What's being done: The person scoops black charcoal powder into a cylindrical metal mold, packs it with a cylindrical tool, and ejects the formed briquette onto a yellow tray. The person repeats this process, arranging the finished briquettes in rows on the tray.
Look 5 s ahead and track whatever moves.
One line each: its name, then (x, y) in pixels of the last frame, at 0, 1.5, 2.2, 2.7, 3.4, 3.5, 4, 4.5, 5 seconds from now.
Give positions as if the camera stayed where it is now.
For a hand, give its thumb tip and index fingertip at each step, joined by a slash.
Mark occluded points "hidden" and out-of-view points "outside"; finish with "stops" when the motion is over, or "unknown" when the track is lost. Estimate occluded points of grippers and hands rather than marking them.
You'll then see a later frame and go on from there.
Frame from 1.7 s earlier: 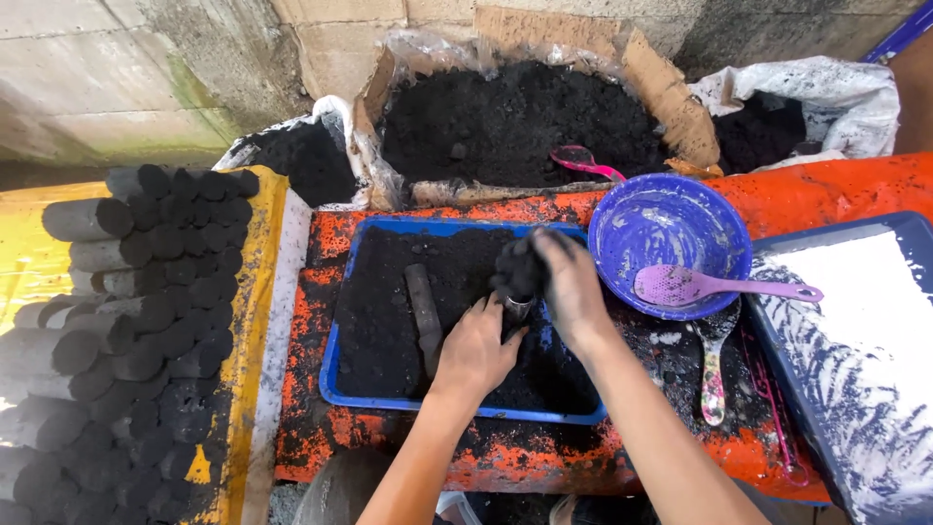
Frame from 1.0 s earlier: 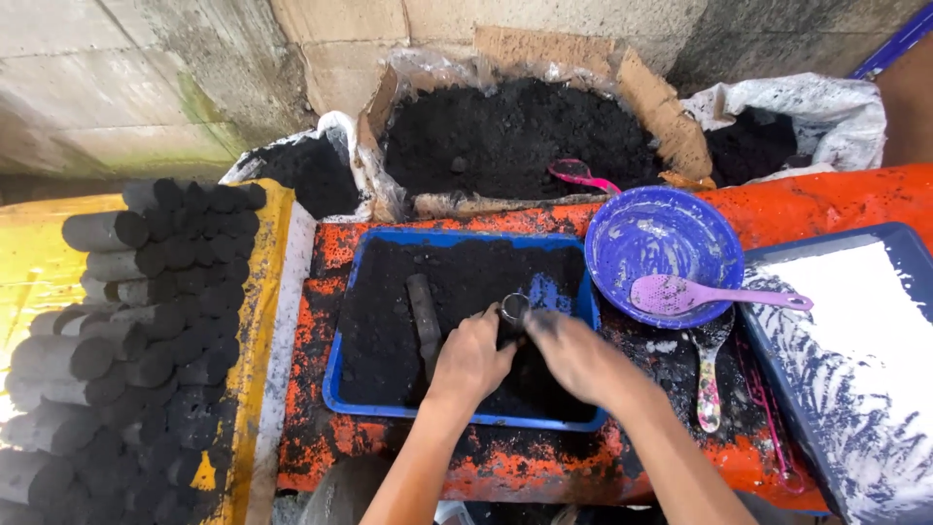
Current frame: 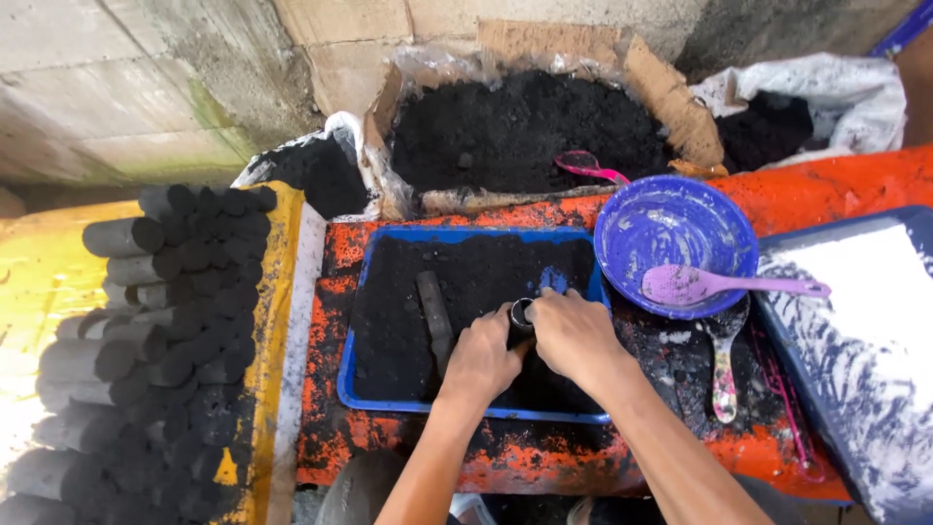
dark cylindrical packing rod: (436, 318) (436, 318) (436, 318) (436, 318) (436, 318) (426, 312) (548, 260) (553, 298) (529, 306)
right hand: (549, 327)/(545, 324) (537, 337)/(543, 336) (547, 342)/(534, 313) (536, 344)/(550, 335) (432, 373)/(455, 340) (428, 364)/(452, 332) (571, 296)/(579, 245) (556, 310)/(577, 305) (515, 317)/(552, 293)

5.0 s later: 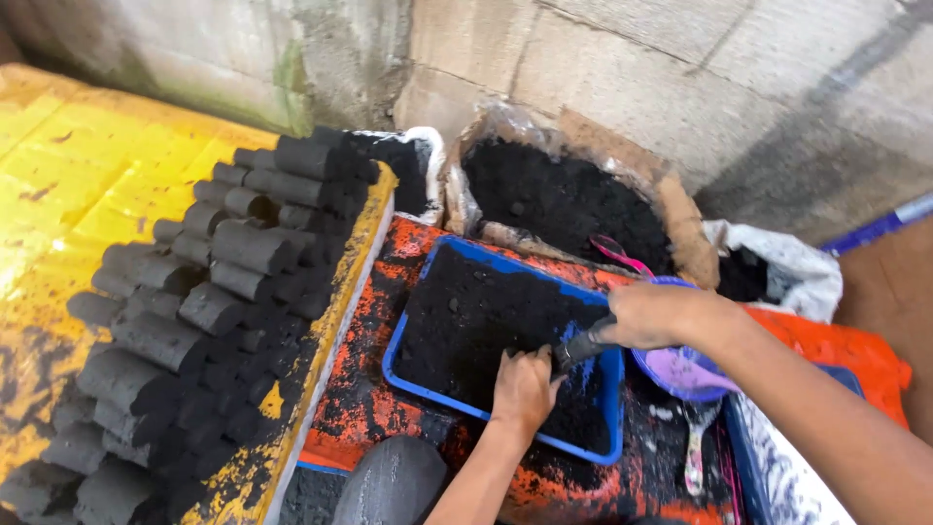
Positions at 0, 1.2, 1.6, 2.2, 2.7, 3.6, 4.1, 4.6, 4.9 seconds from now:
cylindrical metal mold: (558, 360) (551, 367) (556, 365) (554, 371) (558, 375) (553, 383) (554, 398) (563, 410) (552, 393)
dark cylindrical packing rod: (589, 341) (575, 351) (580, 347) (583, 357) (583, 363) (552, 460) (551, 475) (551, 473) (547, 467)
black charcoal briquette: hidden hidden hidden hidden hidden hidden hidden (558, 342) (552, 324)
left hand: (562, 380)/(547, 352) (557, 384)/(546, 354) (561, 384)/(549, 355) (565, 391)/(549, 359) (559, 392)/(547, 357) (553, 349)/(546, 346) (573, 368)/(560, 377) (594, 382)/(575, 389) (543, 333)/(569, 358)
right hand: (596, 343)/(623, 335) (578, 338)/(590, 302) (601, 348)/(571, 295) (602, 355)/(572, 305) (594, 356)/(605, 313) (559, 491)/(583, 474) (563, 489)/(564, 513) (560, 465)/(546, 481) (564, 462)/(547, 452)

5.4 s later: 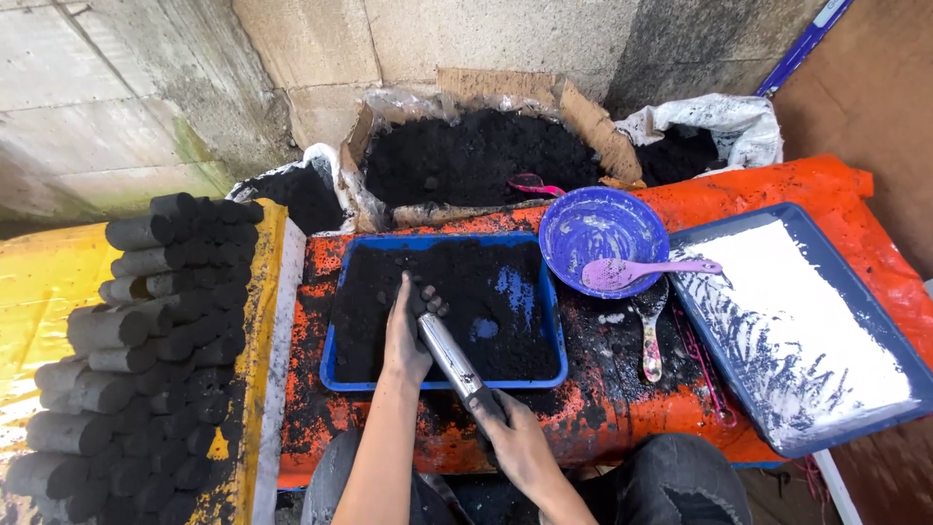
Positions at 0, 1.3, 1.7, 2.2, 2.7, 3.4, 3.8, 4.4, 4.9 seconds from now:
cylindrical metal mold: (449, 356) (520, 318) (493, 331) (491, 332) (489, 338) stops
dark cylindrical packing rod: (488, 413) (540, 394) (521, 402) stops
black charcoal briquette: (415, 299) outside outside outside outside outside outside outside outside
left hand: (408, 276)/(430, 285) outside outside outside outside outside outside outside outside
right hand: (473, 405)/(468, 395) (536, 368)/(530, 396) (516, 386)/(502, 395) (513, 385)/(508, 408) (510, 387)/(507, 411) (510, 387)/(508, 414) (508, 389)/(505, 408) stops

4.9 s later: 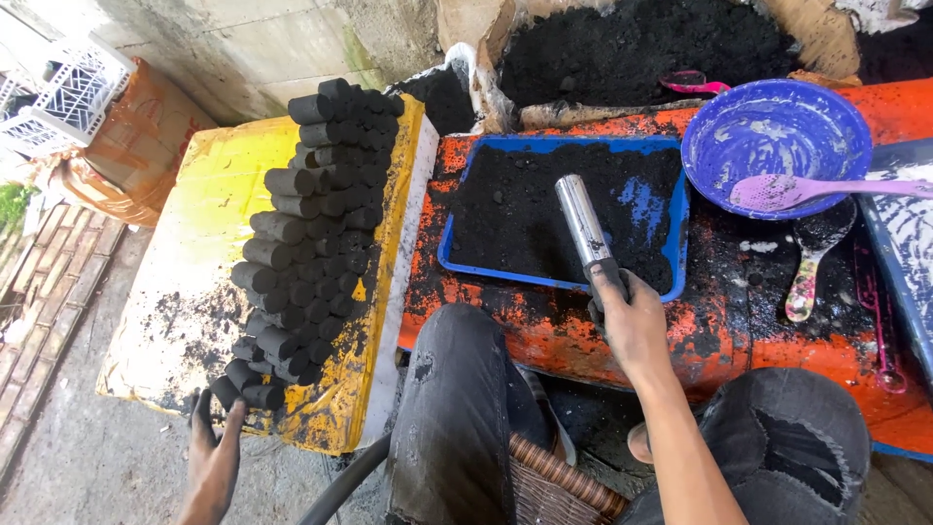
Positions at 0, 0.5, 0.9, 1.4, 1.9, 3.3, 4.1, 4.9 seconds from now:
black charcoal briquette: (226, 394) (227, 391) (227, 391) (227, 389) (231, 396) (242, 404) (218, 396) (222, 403)
left hand: (241, 399)/(204, 387) (233, 410)/(227, 403) (236, 411)/(219, 402) (245, 413)/(229, 357) (255, 411)/(231, 360) (255, 413)/(225, 348) (286, 426)/(277, 381) (212, 438)/(224, 387)

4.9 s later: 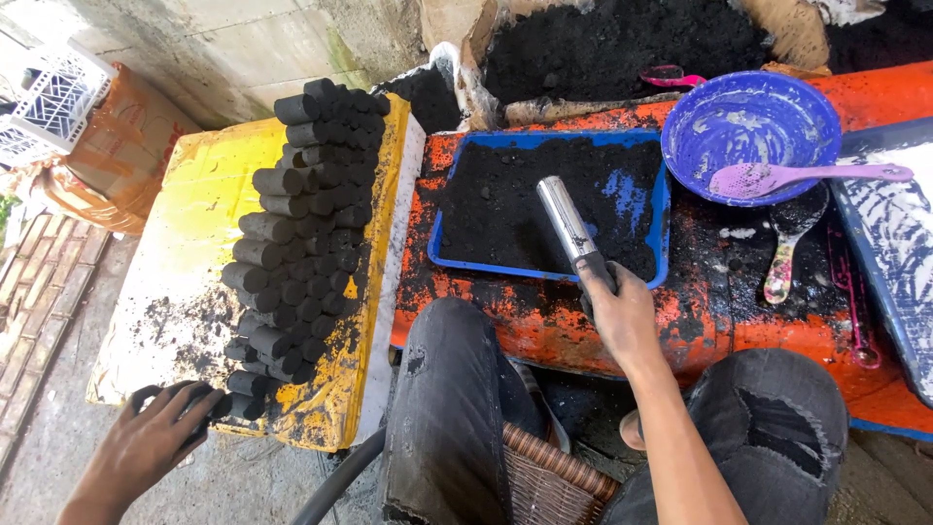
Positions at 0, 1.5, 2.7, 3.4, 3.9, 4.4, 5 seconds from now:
cylindrical metal mold: (566, 219) (568, 219) (529, 210) (524, 208) (513, 207) (509, 204) (554, 185)
dark cylindrical packing rod: (595, 280) (610, 264) (575, 222) (562, 226) (552, 224) (633, 193) (559, 109)
left hand: (206, 441)/(216, 389) (572, 188)/(566, 170) (509, 176)/(510, 179) (495, 172)/(501, 178) (485, 174)/(493, 180) (481, 177)/(503, 176) (525, 155)/(539, 176)
right hand: (582, 266)/(580, 288) (576, 269)/(575, 284) (596, 261)/(600, 286) (606, 259)/(606, 294) (585, 285)/(605, 256) (662, 231)/(678, 245) (533, 202)/(544, 164)

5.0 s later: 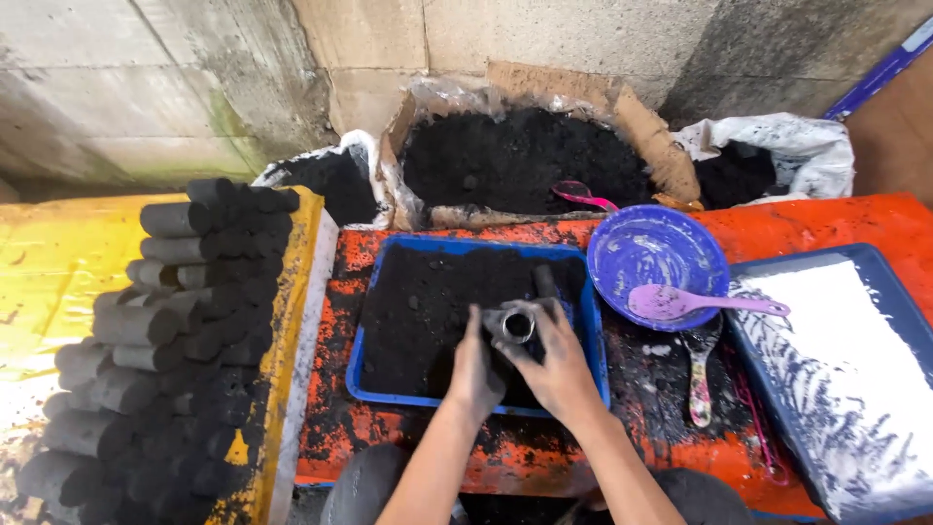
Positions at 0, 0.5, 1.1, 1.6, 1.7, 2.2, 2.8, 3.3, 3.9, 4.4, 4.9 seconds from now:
cylindrical metal mold: (515, 327) (436, 294) (446, 289) (514, 312) (506, 315) (484, 308) (482, 304) (497, 309) (494, 315) (490, 306) (498, 309)
left hand: (481, 292)/(487, 304) (453, 293)/(436, 280) (465, 292)/(450, 286) (529, 319)/(511, 295) (524, 318)/(500, 296) (498, 320)/(480, 295) (499, 311)/(476, 290) (509, 320)/(487, 298) (513, 341)/(496, 315) (506, 318)/(486, 299) (511, 318)/(485, 298)
right hand: (497, 349)/(507, 307) (487, 334)/(504, 271) (493, 312)/(497, 302) (537, 248)/(523, 249) (523, 252)/(512, 252) (519, 316)/(511, 305) (498, 382)/(507, 371) (542, 302)/(532, 316) (506, 300)/(495, 289) (488, 392)/(490, 355) (516, 356)/(521, 360)

